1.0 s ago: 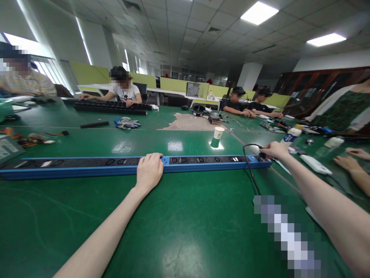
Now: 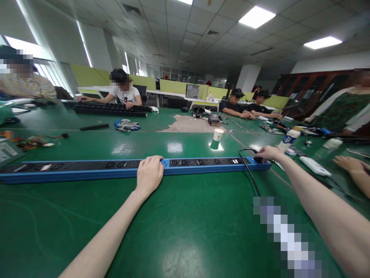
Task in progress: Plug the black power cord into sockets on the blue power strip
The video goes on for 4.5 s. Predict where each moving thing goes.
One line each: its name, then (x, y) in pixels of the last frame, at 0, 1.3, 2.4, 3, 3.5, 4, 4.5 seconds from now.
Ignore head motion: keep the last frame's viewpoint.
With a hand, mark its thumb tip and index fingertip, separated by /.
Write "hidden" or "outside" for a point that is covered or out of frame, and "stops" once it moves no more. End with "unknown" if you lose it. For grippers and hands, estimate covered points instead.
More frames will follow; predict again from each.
black power cord: (249, 171) (257, 170) hidden (196, 205) (187, 224) (148, 167) hidden
left hand: (162, 163)/(165, 160) (161, 163)/(164, 160) (162, 164)/(164, 160) (187, 147)/(192, 145) outside/(207, 250) unknown
right hand: (255, 155)/(261, 157) (267, 154)/(271, 156) unknown

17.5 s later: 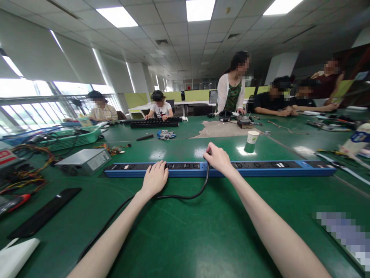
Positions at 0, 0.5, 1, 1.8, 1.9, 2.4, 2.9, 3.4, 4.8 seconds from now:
black power cord: (161, 197) (172, 185) (174, 183) (171, 182) (171, 181) (175, 183) (175, 182) (176, 182) (173, 185)
right hand: (207, 154)/(209, 153) (239, 154)/(241, 153) (231, 161)/(231, 160) (231, 162)/(231, 161) (231, 163)/(232, 161) (257, 144)/(254, 142) (258, 159)/(252, 154) (252, 154)/(257, 156) (246, 156)/(251, 155)

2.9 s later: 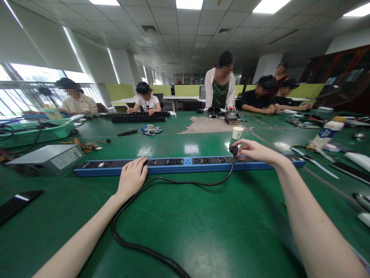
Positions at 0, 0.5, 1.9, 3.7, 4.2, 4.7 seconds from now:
black power cord: (155, 178) (157, 178) (155, 182) hidden (164, 178) (165, 178)
right hand: (238, 153)/(234, 149) (234, 148)/(238, 150) (229, 150)/(233, 150) unknown

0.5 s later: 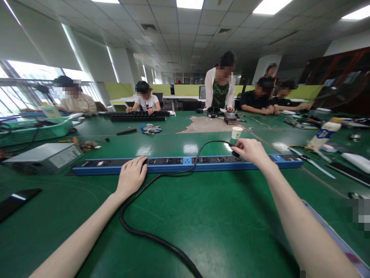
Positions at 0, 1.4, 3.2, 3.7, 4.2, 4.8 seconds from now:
black power cord: (156, 178) (154, 181) hidden (164, 178) stops

